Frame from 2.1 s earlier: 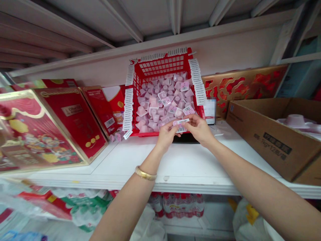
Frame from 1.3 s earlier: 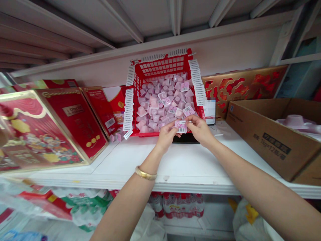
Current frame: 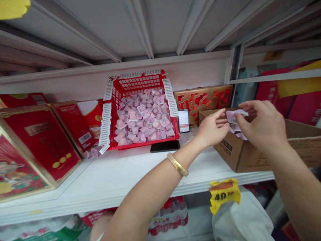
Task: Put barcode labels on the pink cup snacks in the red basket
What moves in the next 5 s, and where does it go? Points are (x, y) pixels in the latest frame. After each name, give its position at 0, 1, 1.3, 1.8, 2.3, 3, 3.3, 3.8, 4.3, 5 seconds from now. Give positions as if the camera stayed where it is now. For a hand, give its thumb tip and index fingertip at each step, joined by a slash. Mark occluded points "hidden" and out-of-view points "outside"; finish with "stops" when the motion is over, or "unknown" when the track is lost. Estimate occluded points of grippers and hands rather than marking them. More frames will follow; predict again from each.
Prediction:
white barcode label: hidden hidden hidden hidden hidden (161, 125) (155, 129) (156, 130) (158, 130) (158, 130)
left hand: (229, 126)/(229, 111) (155, 138)/(157, 137) (151, 135)/(153, 130) (157, 137)/(159, 130) (156, 132)/(154, 127) (156, 133)/(157, 129) (157, 132)/(157, 128) (157, 132)/(157, 128) (157, 134)/(160, 130) (157, 134)/(160, 129)
right hand: (234, 114)/(238, 108) (163, 135)/(162, 136) (163, 135)/(161, 134) (160, 133)/(159, 133) (177, 116)/(179, 119) (163, 125)/(168, 125) (158, 129)/(163, 129) (159, 129)/(162, 126) (159, 132)/(161, 130) (161, 132)/(161, 130)

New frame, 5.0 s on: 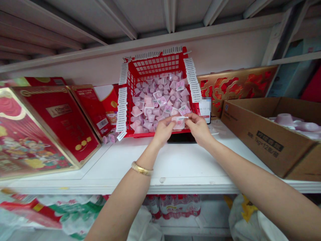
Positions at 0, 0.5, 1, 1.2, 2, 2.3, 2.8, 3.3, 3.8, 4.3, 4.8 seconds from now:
pink cup snack: (179, 123) (179, 121) (235, 104) (283, 97) hidden hidden hidden hidden hidden hidden hidden
pink cup snack: hidden hidden hidden hidden (181, 123) (179, 123) (183, 116) (180, 116) stops
white barcode label: (180, 118) (181, 117) (240, 101) (291, 92) hidden hidden hidden hidden hidden hidden hidden
white barcode label: hidden hidden hidden hidden hidden hidden hidden hidden (199, 104) (184, 109) (179, 113)
left hand: (178, 122)/(181, 117) (182, 122)/(181, 114) (239, 110)/(237, 101) (272, 116)/(267, 92) (177, 125)/(176, 128) (173, 124)/(173, 126) (184, 120)/(178, 116) (182, 118)/(180, 113) (182, 120)/(180, 114) (180, 119)/(180, 114) (182, 115)/(180, 113)
right hand: (183, 120)/(183, 118) (181, 120)/(184, 119) (241, 105)/(244, 103) (282, 99)/(289, 91) (188, 123)/(184, 124) (188, 125)/(185, 125) (190, 120)/(187, 117) (200, 102)/(204, 103) (198, 101)/(203, 103) (189, 108)/(192, 110) (184, 112)/(188, 113)

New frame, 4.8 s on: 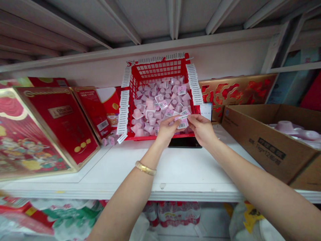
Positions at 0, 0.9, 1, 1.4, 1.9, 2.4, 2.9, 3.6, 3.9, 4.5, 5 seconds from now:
pink cup snack: (182, 123) (183, 123) (183, 123) (183, 123) (183, 123) (185, 120) (288, 104) hidden hidden hidden hidden
pink cup snack: (185, 112) (185, 112) (185, 112) (185, 112) (185, 112) (185, 112) (185, 112) (185, 112) (186, 115) (187, 120) (184, 119)
white barcode label: (182, 117) (183, 118) (183, 118) (184, 118) (184, 117) (187, 117) (298, 93) hidden hidden hidden hidden
left hand: (184, 120)/(182, 117) (184, 121)/(182, 118) (184, 121)/(183, 118) (183, 121)/(182, 118) (182, 120)/(183, 117) (186, 121)/(185, 114) (277, 118)/(271, 99) (180, 117)/(182, 109) (181, 122)/(183, 111) (182, 126)/(185, 117) (187, 119)/(183, 114)
right hand: (186, 117)/(190, 118) (184, 119)/(187, 119) (184, 120)/(187, 120) (185, 120)/(187, 120) (186, 118)/(188, 120) (183, 120)/(189, 116) (288, 97)/(312, 81) (198, 119)/(195, 117) (194, 120)/(193, 119) (193, 119)/(192, 120) (202, 101)/(201, 103)

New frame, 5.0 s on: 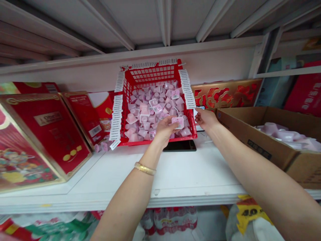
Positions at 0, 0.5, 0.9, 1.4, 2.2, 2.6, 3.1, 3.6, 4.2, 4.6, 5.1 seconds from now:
pink cup snack: (178, 123) (177, 123) (180, 125) (180, 125) (181, 126) (181, 126) (182, 126) (221, 119) hidden hidden hidden
pink cup snack: hidden hidden hidden hidden hidden hidden hidden hidden hidden (186, 130) (181, 125)
white barcode label: (195, 112) (184, 115) (180, 119) (179, 120) (182, 121) (181, 121) (182, 121) (225, 118) hidden hidden hidden
left hand: (180, 123)/(176, 119) (179, 123)/(178, 119) (178, 121)/(179, 118) (182, 122)/(181, 119) (183, 124)/(184, 122) (182, 124)/(184, 122) (182, 126)/(185, 121) (220, 123)/(223, 112) (201, 125)/(199, 114) (190, 130)/(183, 132) (179, 126)/(182, 124)
right hand: (195, 106)/(194, 107) (188, 114)/(191, 117) (184, 119)/(187, 121) (183, 120)/(185, 119) (183, 122)/(184, 122) (185, 122)/(185, 122) (184, 122)/(185, 122) (225, 120)/(225, 119) (237, 127)/(231, 123) (195, 129)/(190, 127) (193, 110)/(196, 110)

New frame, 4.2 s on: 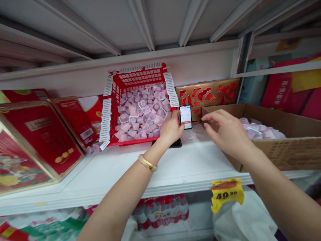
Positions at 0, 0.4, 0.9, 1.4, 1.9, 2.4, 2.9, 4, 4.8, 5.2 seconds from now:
pink cup snack: hidden (171, 129) (166, 125) (162, 123) (161, 123) (161, 124) (162, 125) (163, 123) hidden hidden
white barcode label: hidden hidden hidden hidden (168, 113) (161, 119) (161, 120) (165, 119) hidden hidden
left hand: (182, 124)/(181, 114) (174, 129)/(169, 131) (164, 126)/(167, 124) (162, 124)/(162, 119) (162, 124)/(160, 120) (163, 123)/(163, 120) (164, 122)/(163, 120) (163, 121)/(165, 116) (193, 122)/(199, 114) (158, 128)/(163, 121)
right hand: (207, 125)/(203, 121) (177, 127)/(174, 126) (177, 111)/(180, 110) (176, 107)/(179, 108) (170, 113)/(173, 115) (164, 119)/(168, 121) (164, 120)/(170, 117) (164, 119)/(166, 118) (205, 116)/(204, 110) (168, 125)/(164, 124)

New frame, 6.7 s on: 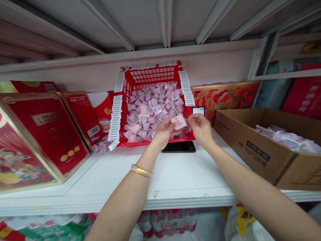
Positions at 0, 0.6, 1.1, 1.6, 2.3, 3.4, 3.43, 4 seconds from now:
pink cup snack: (179, 122) (177, 123) (178, 124) (179, 126) (179, 127) (181, 129) (181, 129) (184, 125)
white barcode label: hidden (193, 110) (184, 114) (179, 121) (180, 122) (182, 123) (182, 123) (189, 122)
left hand: (179, 123)/(177, 118) (176, 127)/(178, 119) (178, 128)/(179, 121) (180, 124)/(180, 121) (181, 124)/(180, 122) (182, 126)/(183, 123) (182, 126)/(183, 123) (188, 125)/(187, 118)
right hand: (188, 117)/(191, 118) (191, 106)/(195, 107) (188, 113)/(191, 115) (183, 120)/(186, 122) (182, 123)/(184, 121) (184, 126)/(185, 124) (184, 126)/(185, 124) (188, 124)/(189, 124)

